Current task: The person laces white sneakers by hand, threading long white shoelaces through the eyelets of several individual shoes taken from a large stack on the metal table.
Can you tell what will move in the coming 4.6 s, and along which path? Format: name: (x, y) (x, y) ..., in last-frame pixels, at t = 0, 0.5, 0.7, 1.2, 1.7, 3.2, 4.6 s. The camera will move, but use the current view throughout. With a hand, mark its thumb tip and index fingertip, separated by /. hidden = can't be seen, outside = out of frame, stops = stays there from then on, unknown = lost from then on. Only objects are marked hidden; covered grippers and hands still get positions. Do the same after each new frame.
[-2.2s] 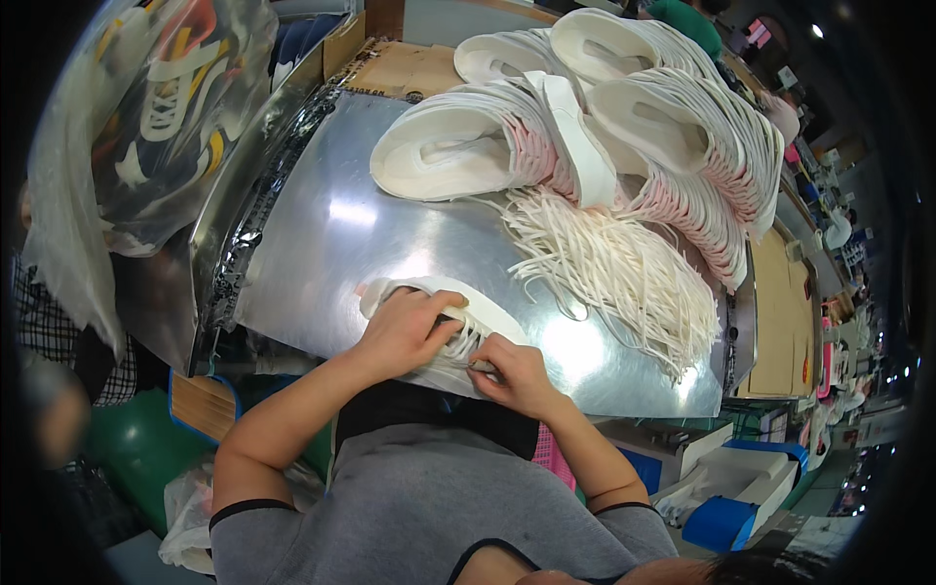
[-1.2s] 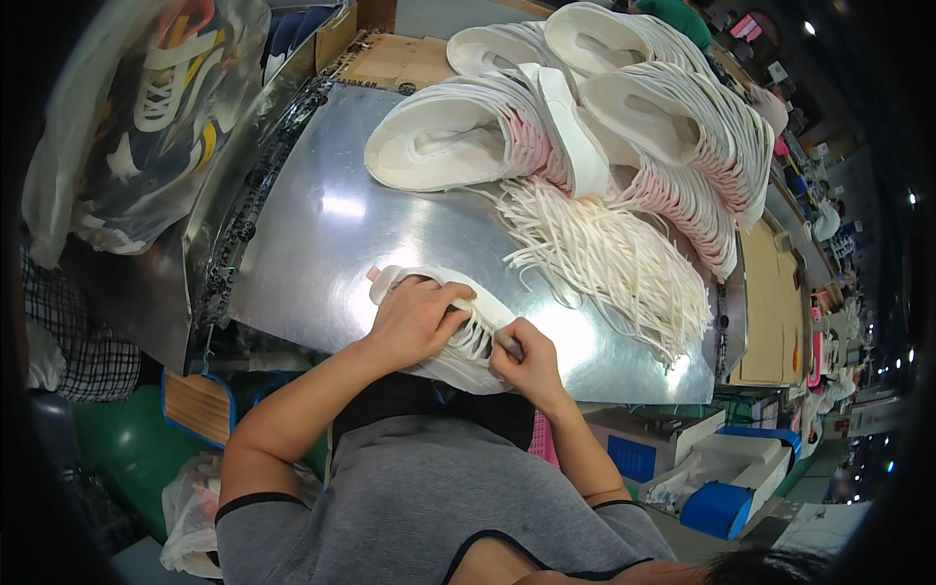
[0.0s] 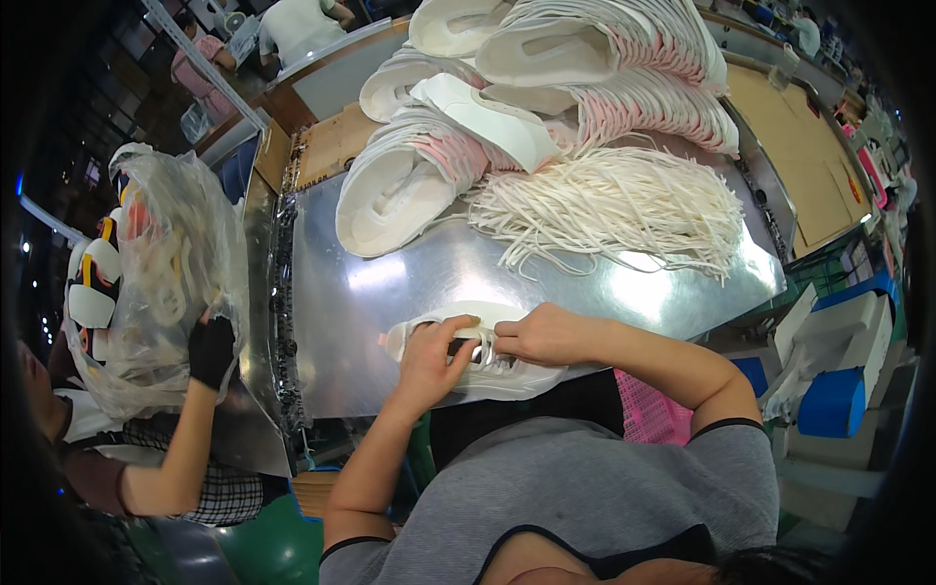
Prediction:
white laced sneaker upper: (475, 350) (479, 351) (481, 351) (476, 348) (476, 352) (467, 335) (496, 311)
small metal lacing hook: hidden hidden hidden hidden (530, 373) (526, 314) hidden
left hand: (471, 346)/(470, 323) (472, 347)/(471, 324) (470, 346)/(468, 324) (476, 343)/(473, 321) (470, 332)/(479, 321) (461, 342)/(463, 296) (464, 293)/(459, 261)
right hand: (519, 353)/(512, 347) (518, 356)/(510, 341) (521, 359)/(511, 346) (503, 380)/(496, 373) (513, 377)/(511, 370) (509, 311)/(509, 314) (536, 301)/(544, 291)

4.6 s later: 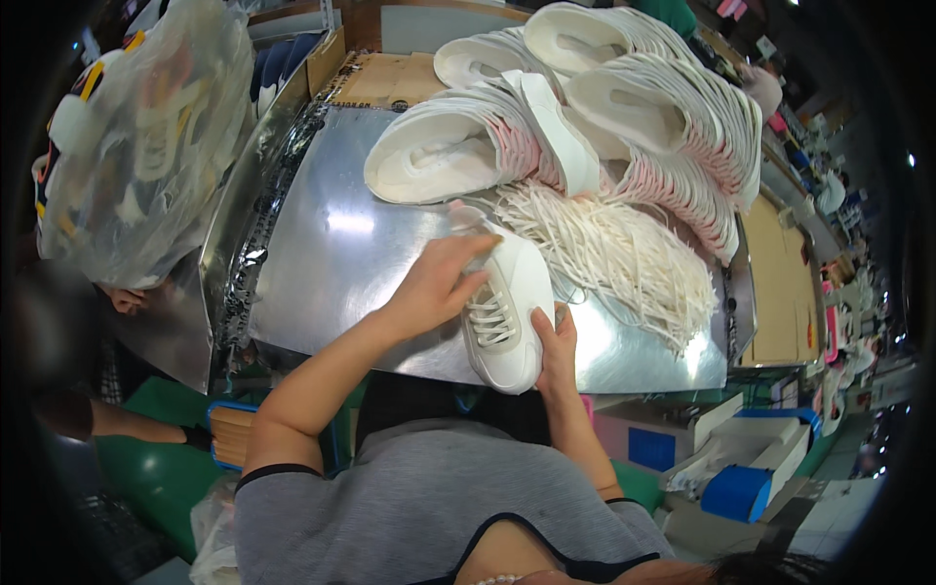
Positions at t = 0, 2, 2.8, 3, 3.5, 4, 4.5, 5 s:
white laced sneaker upper: (500, 304) (317, 160) (307, 153) stops
white sneaker upper: (433, 154) (433, 154) (309, 172) (370, 283) (412, 293) (406, 327) (452, 289) (439, 276)
white shoelace: hidden hidden hidden hidden (747, 380) (446, 365) (463, 358) (468, 352)
small metal lacing hook: hidden (546, 341) hidden hidden hidden (473, 306) (490, 293) (492, 294)
left hand: (482, 275)/(490, 244) (337, 192)/(335, 165) (284, 225)/(262, 213) (428, 354)/(437, 324) (402, 293)/(398, 267) (413, 296)/(403, 312) (461, 314)/(467, 289) (442, 282)/(467, 285)
right hand: (530, 310)/(537, 304) (528, 333)/(518, 326) (466, 213)/(469, 208) (454, 203)/(461, 200) (826, 357)/(825, 349) (458, 302)/(453, 307) (475, 289)/(471, 293) (476, 295)/(471, 302)

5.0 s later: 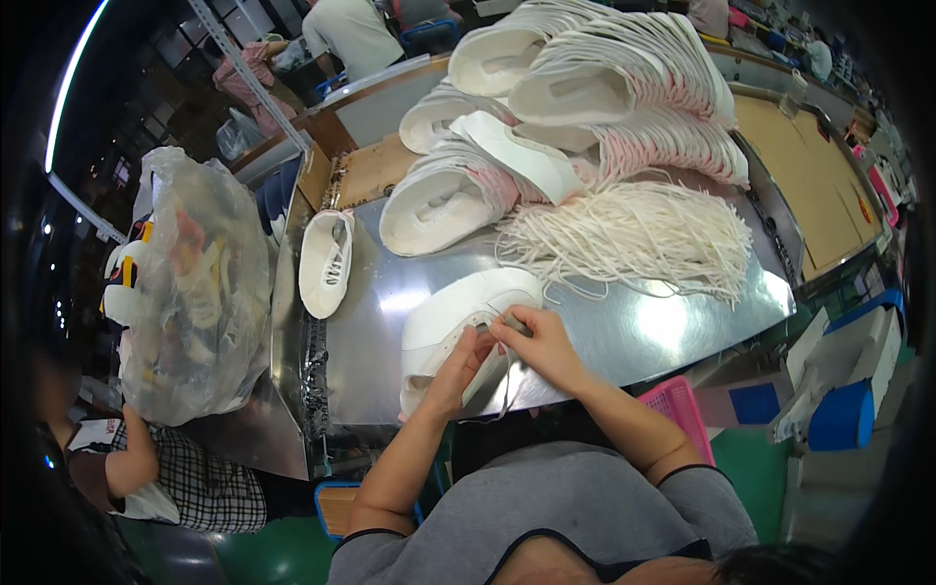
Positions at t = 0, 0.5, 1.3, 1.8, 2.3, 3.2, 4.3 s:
white sneaker upper: (459, 325) (456, 336) (462, 351) (470, 361) (467, 339) (411, 260) (467, 343)
white shoelace: (507, 380) (512, 380) (511, 378) (502, 380) (488, 364) (492, 331) (510, 342)
small metal lacing hook: (512, 323) (509, 332) (542, 318) (563, 309) (553, 299) hidden hidden
left hand: (469, 328)/(497, 322) (480, 338)/(494, 332) (493, 358)/(493, 344) (481, 365)/(488, 355) (474, 370)/(479, 358) (426, 309)/(422, 285) (500, 346)/(490, 351)
right hand: (496, 329)/(497, 336) (494, 340)/(499, 344) (513, 349)/(515, 340) (540, 327)/(543, 302) (527, 306)/(536, 294) (564, 446)/(563, 440) (515, 347)/(521, 334)

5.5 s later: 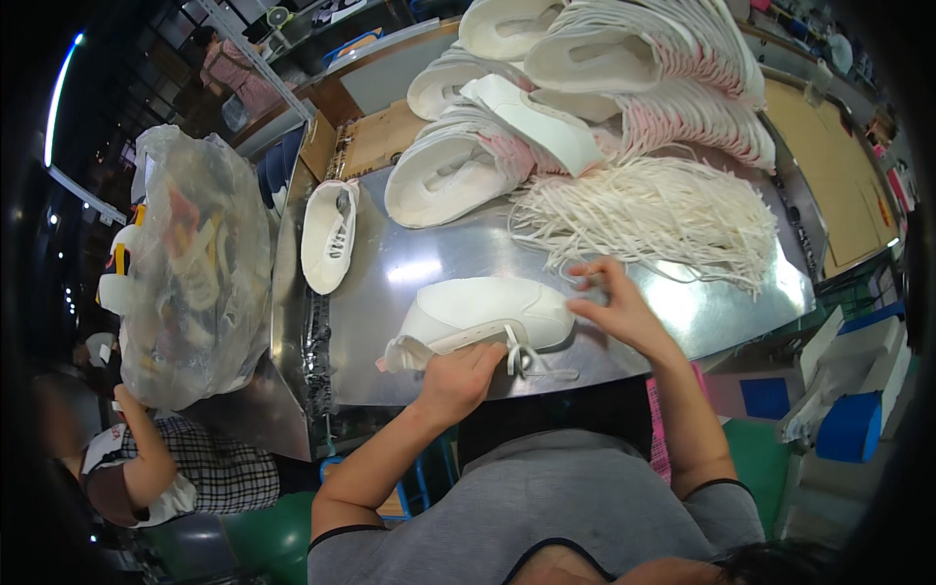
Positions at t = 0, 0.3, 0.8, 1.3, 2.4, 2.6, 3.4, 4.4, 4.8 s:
white sneaker upper: (480, 322) (487, 310) (501, 316) (493, 322) (502, 327) (489, 342) (491, 337) (512, 339) (489, 339)
white shoelace: (526, 361) (535, 362) (538, 360) (535, 374) (545, 349) (535, 347) (531, 359) (554, 356) (544, 363)
small metal lacing hook: (591, 282) (580, 291) (583, 296) (582, 310) (563, 318) (555, 315) (550, 337) hidden hidden
left hand: (496, 359)/(498, 348) (493, 325)/(498, 324) (500, 318)/(499, 313) (486, 329)/(487, 322) (499, 338)/(494, 323) (489, 332)/(491, 336) (510, 336)/(503, 324) (521, 333)/(520, 327) (517, 345)/(515, 344)
right hand: (565, 315)/(577, 293) (546, 303)/(568, 289) (555, 298)/(574, 297) (555, 312)/(572, 312) (538, 322)/(534, 318) (534, 319)/(534, 309) (537, 340)/(543, 326) (554, 297)/(547, 291) (536, 305)/(534, 291)

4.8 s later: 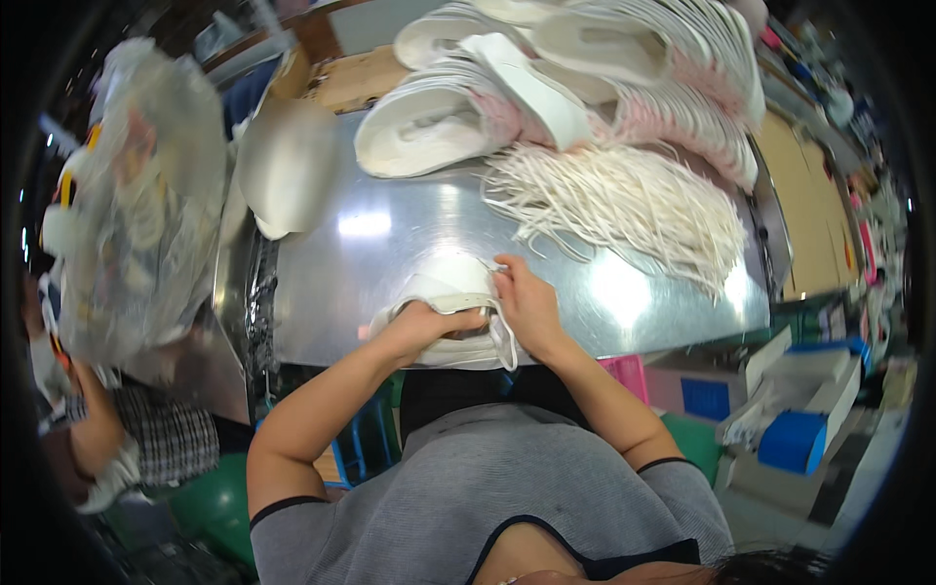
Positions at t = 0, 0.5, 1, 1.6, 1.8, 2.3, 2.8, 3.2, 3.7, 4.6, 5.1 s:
white sneaker upper: (446, 307) (446, 307) (456, 300) (455, 305) (462, 303) (455, 317) (453, 332) (456, 335) (461, 326) (456, 305) (448, 290)
white shoelace: (502, 339) (488, 329) (479, 314) (485, 320) (492, 305) (492, 319) (480, 346) (489, 351) (474, 340) (474, 312) (461, 293)
small metal lacing hook: hidden hidden (487, 339) (501, 346) (466, 328) (537, 282) (488, 308) (498, 312) (477, 321) (508, 333) (494, 310)
left hand: (478, 317)/(474, 316) (416, 340)/(414, 333) (456, 333)/(444, 318) (462, 345)/(451, 333) (465, 349)/(456, 339) (466, 362)/(462, 350) (468, 330)/(445, 298) (470, 333)/(450, 303) (463, 330)/(450, 300) (440, 340)/(427, 291) (453, 320)/(445, 304)
right hand: (499, 278)/(499, 262) (490, 261)/(496, 244) (489, 348)/(493, 333) (494, 353)/(502, 335) (472, 339)/(469, 323) (508, 296)/(502, 268) (472, 319)/(472, 311) (483, 328)/(482, 311) (482, 336)/(487, 321) (493, 336)/(509, 321) (490, 315)/(496, 302)

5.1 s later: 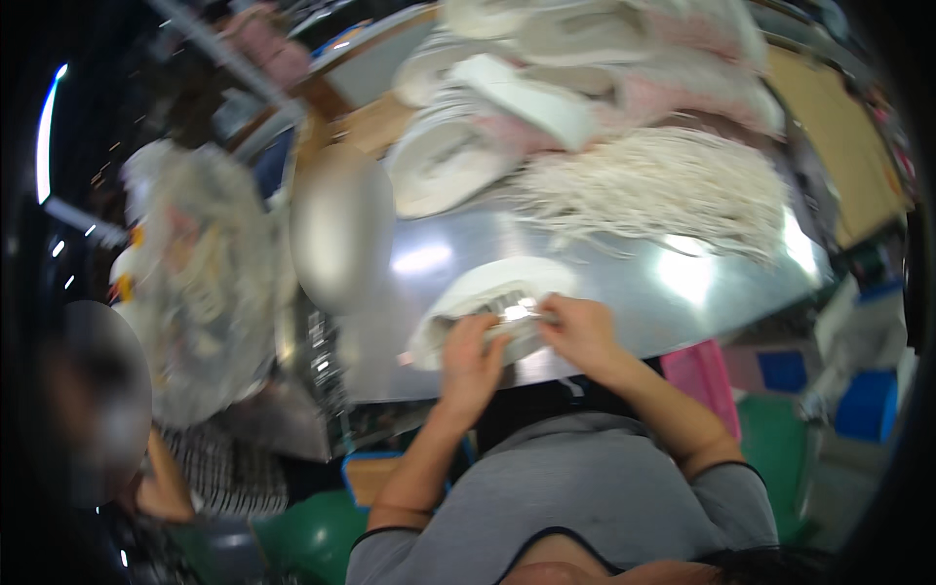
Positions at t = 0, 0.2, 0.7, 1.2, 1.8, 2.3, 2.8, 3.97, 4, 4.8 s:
white sneaker upper: (494, 309) (492, 309) (474, 269) (505, 299) (504, 310) (511, 308) (498, 315) (505, 331) (505, 331) (532, 325)
white shoelace: (507, 309) (513, 304) (495, 273) (525, 338) (530, 310) (535, 310) (514, 312) (542, 365) (542, 365) (564, 329)
small metal lacing hook: (541, 319) (533, 311) (563, 321) (554, 374) (547, 298) hidden hidden hidden hidden hidden
left hand: (504, 336)/(493, 322) (496, 332)/(487, 319) (488, 309)/(484, 295) (507, 338)/(506, 317) (528, 340)/(511, 326) (527, 338)/(509, 332) (525, 351)/(516, 346) (524, 363)/(525, 358) (525, 364)/(526, 359) (539, 368)/(535, 362)
right hand: (539, 323)/(543, 310) (533, 321)/(533, 309) (539, 330)/(535, 311) (532, 379)/(526, 373) (533, 305)/(535, 290) (555, 347)/(562, 338) (529, 334)/(539, 324) (542, 344)/(540, 328) (541, 345)/(541, 330) (618, 216)/(614, 200)

